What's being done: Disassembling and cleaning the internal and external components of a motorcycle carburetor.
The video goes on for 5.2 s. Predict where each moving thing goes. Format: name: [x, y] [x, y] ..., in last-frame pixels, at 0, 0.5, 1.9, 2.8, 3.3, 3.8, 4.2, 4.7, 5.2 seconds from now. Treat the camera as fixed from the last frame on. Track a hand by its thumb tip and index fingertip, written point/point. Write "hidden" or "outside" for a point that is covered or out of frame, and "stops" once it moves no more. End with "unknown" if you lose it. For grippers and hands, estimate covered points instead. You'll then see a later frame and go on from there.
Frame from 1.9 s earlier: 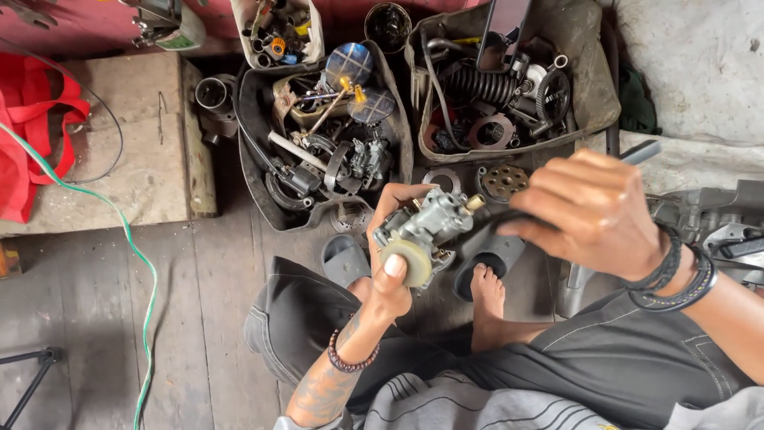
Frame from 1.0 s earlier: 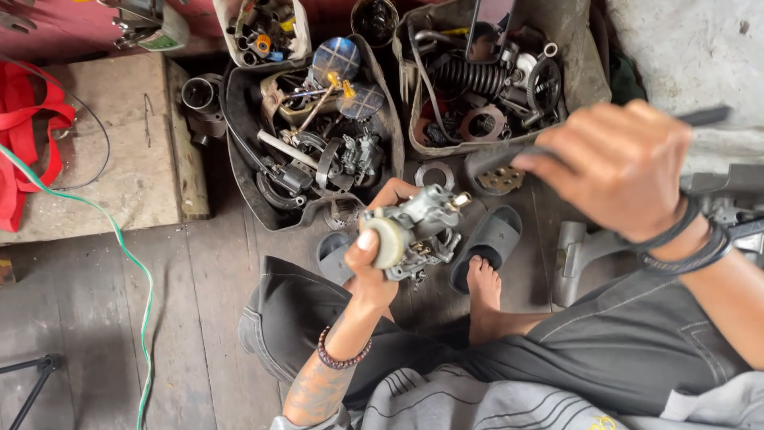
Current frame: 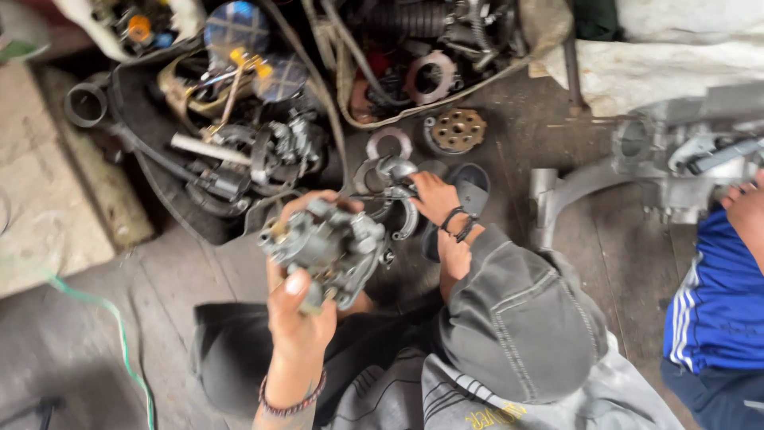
grey metal carburetor: [328, 251] [393, 249] [337, 218] [376, 239] [384, 224] [383, 226] [378, 247] [367, 268] [372, 270]
blue-handled screwdriver: hidden hidden [528, 309] [506, 353] [481, 342] [501, 350] [512, 364] [507, 364] [507, 380]
left hand: [302, 279]/[327, 197] [410, 276]/[389, 192] [268, 224]/[386, 193] [317, 302]/[379, 209] [299, 226]/[395, 195] [300, 250]/[384, 207] [300, 293]/[384, 198] [283, 328]/[376, 203] [304, 325]/[397, 201]
right hand: [414, 199]/[410, 178] [381, 199]/[377, 192] [498, 313]/[496, 287] [452, 380]/[430, 320] [426, 371]/[412, 307] [452, 390]/[449, 317] [454, 389]/[438, 330] [454, 400]/[442, 342] [447, 377]/[434, 346]

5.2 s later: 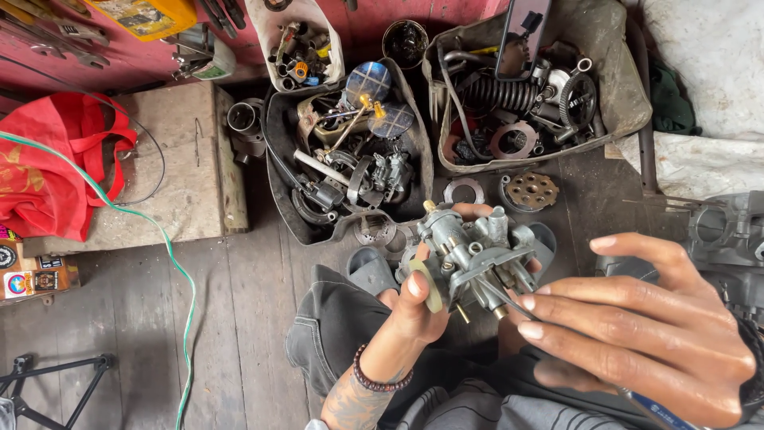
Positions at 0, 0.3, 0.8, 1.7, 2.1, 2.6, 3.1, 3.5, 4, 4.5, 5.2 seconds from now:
grey metal carburetor: [474, 257] [477, 257] [483, 260] [485, 259] [466, 246] [475, 262] [479, 266] [471, 243] [467, 242] [465, 258] [479, 276]
blue-handled screwdriver: [597, 371] [594, 369] [600, 373] [601, 371] [595, 351] [627, 378] [628, 373] [623, 339] [619, 349] [648, 348] [666, 339]
left hand: [421, 281]/[496, 211] [420, 263]/[503, 215] [441, 290]/[498, 216] [448, 306]/[497, 210] [429, 305]/[471, 198] [472, 339]/[476, 210] [463, 331]/[487, 213] [405, 238]/[477, 205] [402, 242]/[473, 200] [432, 301]/[480, 213] [471, 335]/[492, 229]
right hand: [531, 367]/[527, 330] [527, 363]/[520, 319] [529, 367]/[527, 317] [529, 346]/[520, 321] [600, 388]/[553, 336] [556, 376]/[544, 317] [546, 371]/[536, 315] [558, 360]/[557, 317] [573, 343]/[565, 321] [610, 415]/[576, 327] [646, 427]/[581, 331]

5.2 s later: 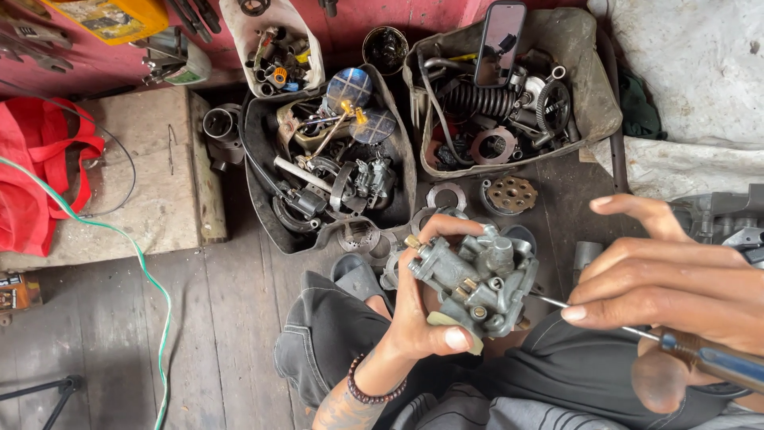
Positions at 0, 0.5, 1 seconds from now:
grey metal carburetor: [473, 281] [461, 276] [457, 278]
blue-handled screwdriver: [657, 339] [654, 345] [648, 354]
left hand: [468, 341]/[484, 233] [455, 336]/[470, 227] [444, 336]/[468, 227]
right hand: [641, 427]/[573, 333] [617, 376]/[596, 342] [632, 407]/[594, 344]

